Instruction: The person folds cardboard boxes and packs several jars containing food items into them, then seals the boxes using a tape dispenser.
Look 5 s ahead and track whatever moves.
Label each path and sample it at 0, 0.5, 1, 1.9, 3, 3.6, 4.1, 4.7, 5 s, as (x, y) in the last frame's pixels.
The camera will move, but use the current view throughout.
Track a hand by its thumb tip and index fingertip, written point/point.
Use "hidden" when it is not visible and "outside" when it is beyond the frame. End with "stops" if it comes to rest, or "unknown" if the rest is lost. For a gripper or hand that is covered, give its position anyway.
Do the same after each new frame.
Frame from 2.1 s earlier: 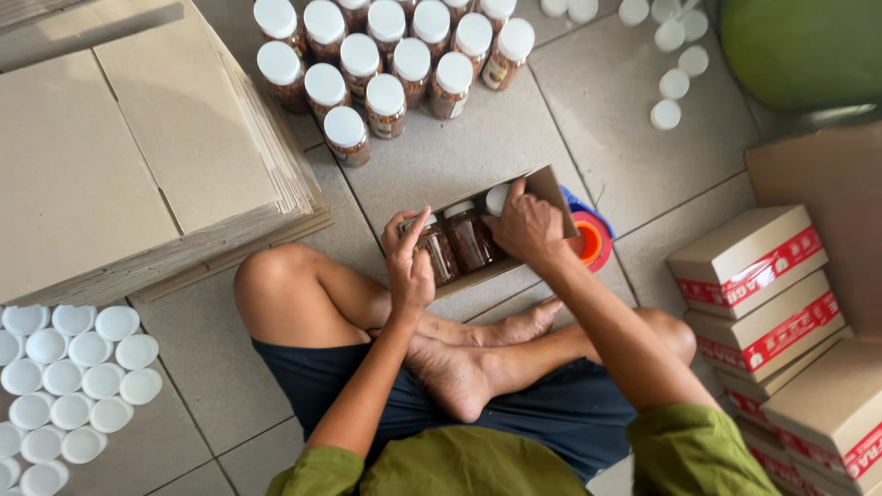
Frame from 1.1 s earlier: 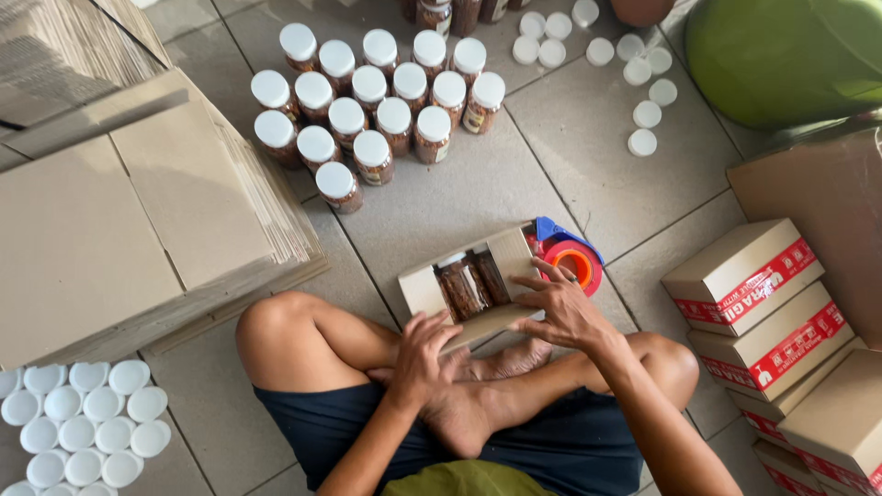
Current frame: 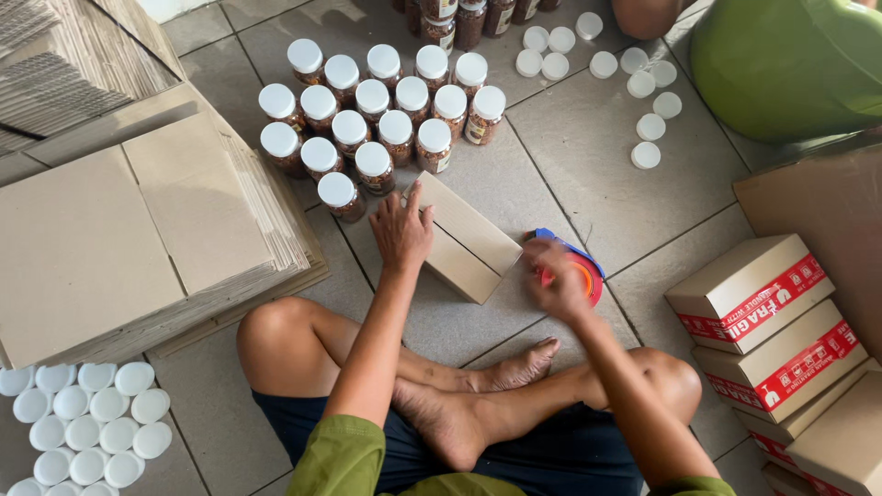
small cardboard box: (462, 237) (454, 250) (434, 246) (443, 268) (447, 236) (434, 229) (473, 267) (442, 214) (446, 215)
blue tape dispenser with red tape: (572, 271) (544, 264) (478, 263) (440, 232) (525, 305) (466, 235) (451, 191) (500, 313) (497, 309)
left hand: (431, 207)/(418, 185) (425, 215)/(426, 193) (452, 225)/(462, 243) (416, 188)/(419, 184) (382, 209)/(392, 220) (450, 273)/(387, 229) (457, 270)/(467, 240) (423, 218)/(422, 207) (409, 191)/(385, 164)
right hand: (522, 273)/(526, 266) (569, 278)/(574, 232) (498, 297)/(502, 248) (443, 260)/(448, 227) (530, 336)/(525, 294) (463, 252)/(465, 211) (413, 174)/(432, 153) (502, 357)/(508, 309) (496, 353)/(504, 308)

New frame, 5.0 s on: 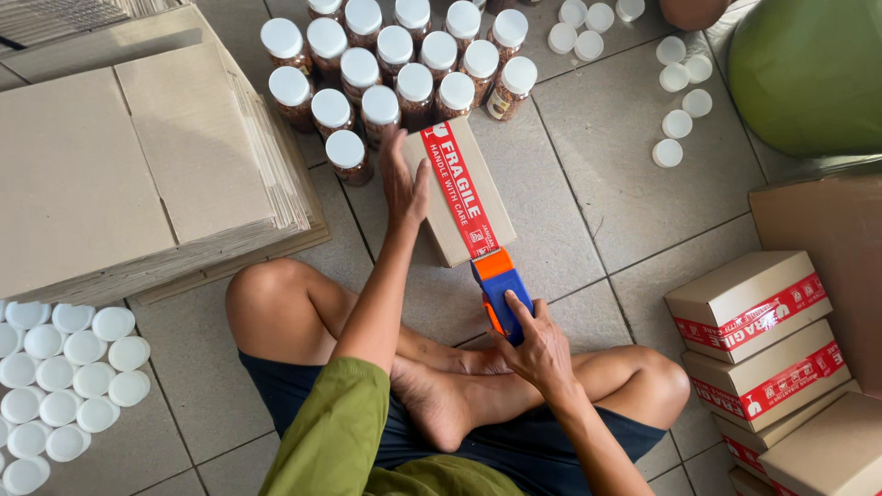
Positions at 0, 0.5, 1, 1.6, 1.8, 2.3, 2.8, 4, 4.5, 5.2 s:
small cardboard box: (460, 190) (461, 210) (463, 173) (476, 170) (446, 171) (805, 305) (752, 303) stops
small cardboard box: hidden hidden hidden hidden hidden hidden hidden (485, 257) (493, 282) (489, 286)
blue tape dispenser with red tape: (502, 293) (510, 253) (506, 224) (522, 259) (580, 193) stops
left hand: (425, 160)/(403, 128) (416, 181)/(427, 180) (467, 227)/(437, 161) (464, 214)/(442, 155) (416, 161)/(394, 121) unknown
right hand: (495, 338)/(509, 293) (510, 301)/(520, 243) (504, 264)/(503, 201) (508, 259)/(509, 242) (477, 277)/(510, 201) (738, 360)/(840, 364) (738, 347)/(807, 335) (499, 262)/(495, 244) (543, 218)/(545, 191) (499, 273)/(511, 238)

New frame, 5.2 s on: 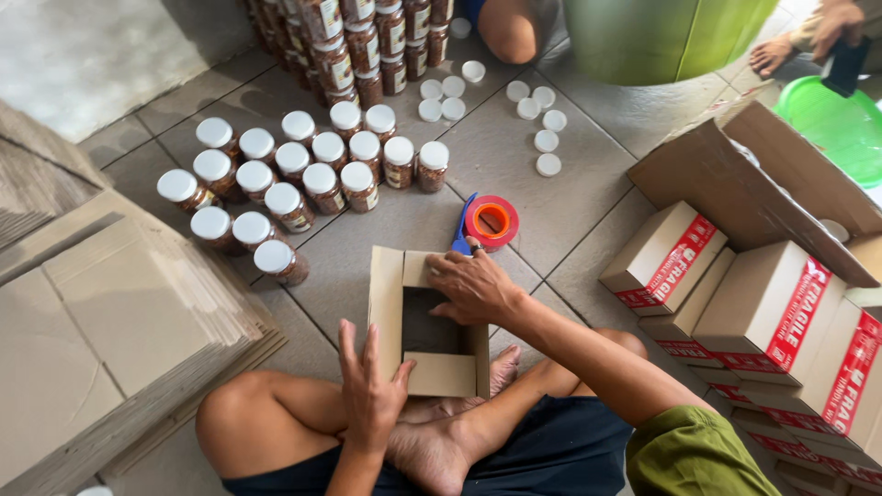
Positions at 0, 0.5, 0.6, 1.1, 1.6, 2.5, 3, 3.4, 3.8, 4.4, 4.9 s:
small cardboard box: (427, 324) (421, 315) (416, 310) (400, 307) (406, 304) (396, 303) (393, 310) (401, 306) (397, 309) (403, 304) (414, 305)
white-lidded food jar: (281, 262) (281, 262) (281, 262) (281, 262) (281, 262) (366, 328) (370, 330) (367, 329) (368, 327) (377, 325) (384, 323)
white-lidded food jar: (433, 165) (433, 165) (433, 165) (433, 165) (433, 165) (433, 165) (415, 306) (410, 310) stops
white-lidded food jar: (360, 186) (360, 186) (360, 186) (360, 186) (360, 186) (360, 186) (360, 186) (360, 186) (435, 273) (432, 290) (447, 289)
left hand: (410, 357)/(377, 324) (464, 387)/(455, 345) (449, 382)/(436, 340) (326, 340)/(293, 319) (352, 353)/(345, 305) (356, 351)/(343, 304) (354, 349)/(340, 301) (356, 353)/(343, 304) (356, 351)/(344, 303) (361, 350)/(349, 303) (372, 351)/(358, 305)
right hand: (434, 310)/(433, 277) (438, 238)/(435, 229) (459, 238)/(461, 223) (428, 339)/(440, 341) (279, 295)/(260, 241) (422, 173)/(437, 128) (395, 310)/(418, 290) (346, 193)/(360, 158) (409, 241)/(413, 221) (426, 314)/(419, 282) (448, 295)/(452, 289)

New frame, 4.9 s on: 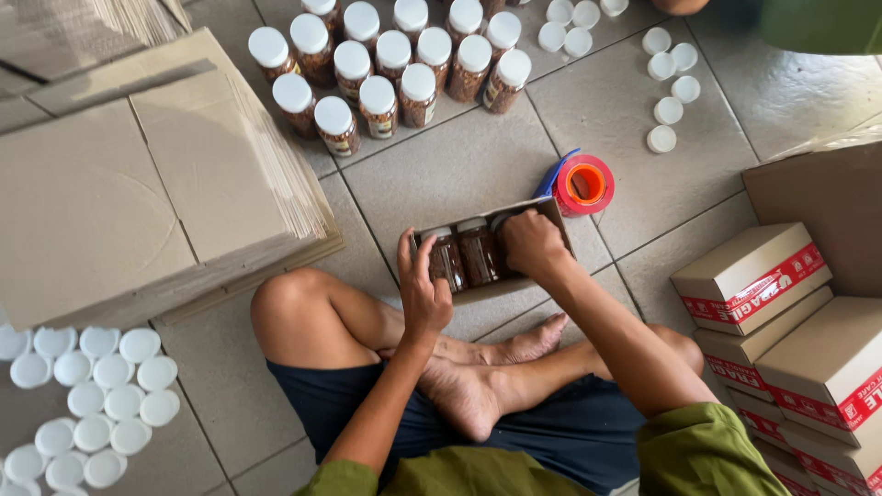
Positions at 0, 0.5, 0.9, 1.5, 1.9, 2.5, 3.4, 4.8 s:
small cardboard box: (489, 254) (503, 265) (508, 265) (490, 261) (467, 246) (466, 238) (442, 229) (455, 204)
blue tape dispenser with red tape: (577, 185) (577, 185) (577, 185) (577, 185) (577, 185) (574, 226) (487, 249) (534, 289)
white-lidded food jar: (511, 244) (517, 256) (522, 260) (508, 253) hidden hidden hidden hidden
left hand: (435, 287)/(435, 238) (444, 291)/(445, 239) (448, 297)/(449, 242) (452, 263)/(429, 237) (433, 206)/(418, 181) (434, 188)/(431, 171) (459, 211)/(461, 227) (420, 148)/(413, 158)
right hand: (513, 250)/(518, 245) (505, 260)/(527, 226) (525, 280)/(532, 251) (527, 284)/(548, 235) (494, 288)/(492, 270) (590, 219)/(586, 195) (489, 281)/(511, 235) (537, 323)/(537, 279)

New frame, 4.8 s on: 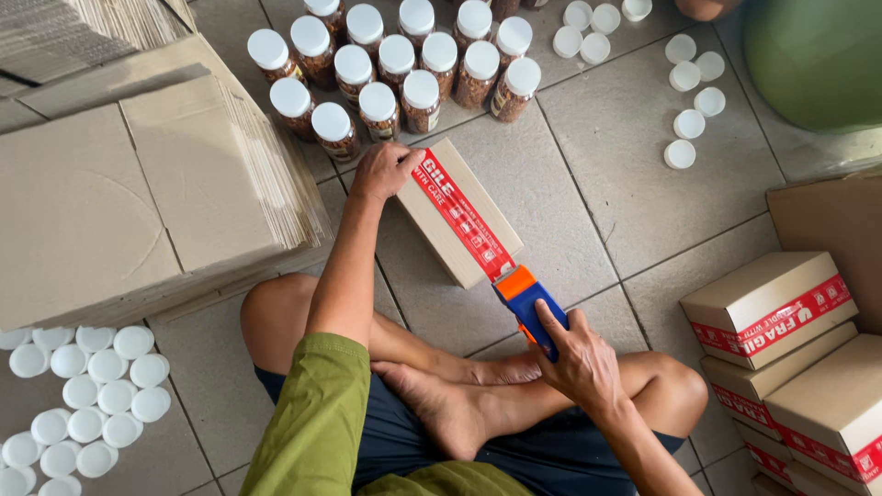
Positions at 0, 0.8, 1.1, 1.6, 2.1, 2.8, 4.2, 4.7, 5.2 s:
small cardboard box: (458, 214) (455, 214) (435, 188) (467, 239) (446, 197) (455, 215) (442, 183) outside (825, 349)
blue tape dispenser with red tape: (532, 310) (511, 251) (473, 197) (458, 170) (500, 305) (500, 244) (559, 237) stops
left hand: (423, 154)/(416, 163) (400, 188)/(403, 195) (451, 238)/(383, 182) (449, 236)/(460, 209) (430, 204)/(421, 188) (398, 191)/(391, 176) (409, 179)/(393, 142) (267, 253)/(218, 196) unknown
right hand: (533, 346)/(536, 300) (513, 302)/(515, 236) (476, 229)/(471, 174) (419, 137)/(445, 116) (493, 343)/(503, 299) (487, 286)/(502, 232) (434, 279)/(482, 189) (880, 363)/outside (807, 284)/(879, 285)

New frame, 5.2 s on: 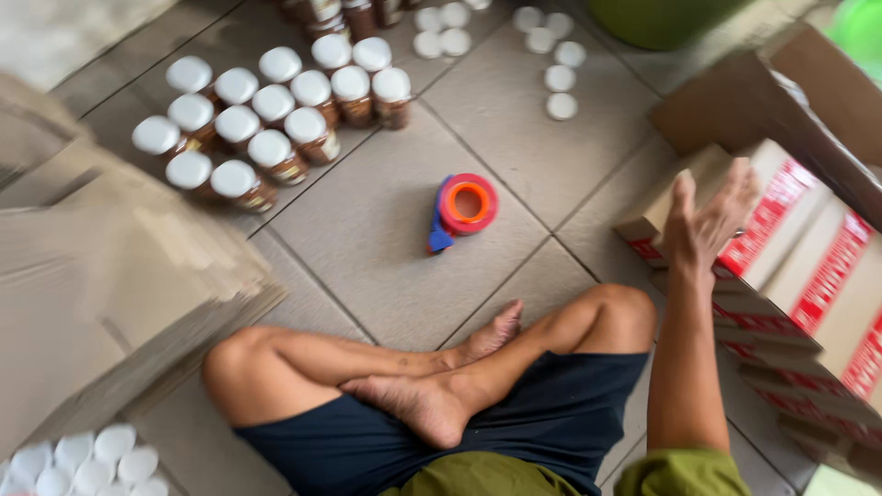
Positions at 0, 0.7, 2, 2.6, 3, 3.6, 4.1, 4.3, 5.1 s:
small cardboard box: hidden (387, 278) (405, 271) (431, 281) (436, 280) (416, 271) (407, 269) (401, 271) (372, 252)
right hand: (683, 184)/(742, 166) (394, 276)/(395, 269) (439, 220)/(414, 166) (462, 341)/(408, 269) (453, 341)/(412, 271) (406, 246)/(394, 235) (421, 206)/(424, 185) (476, 205)/(481, 180) (385, 252)/(367, 230)

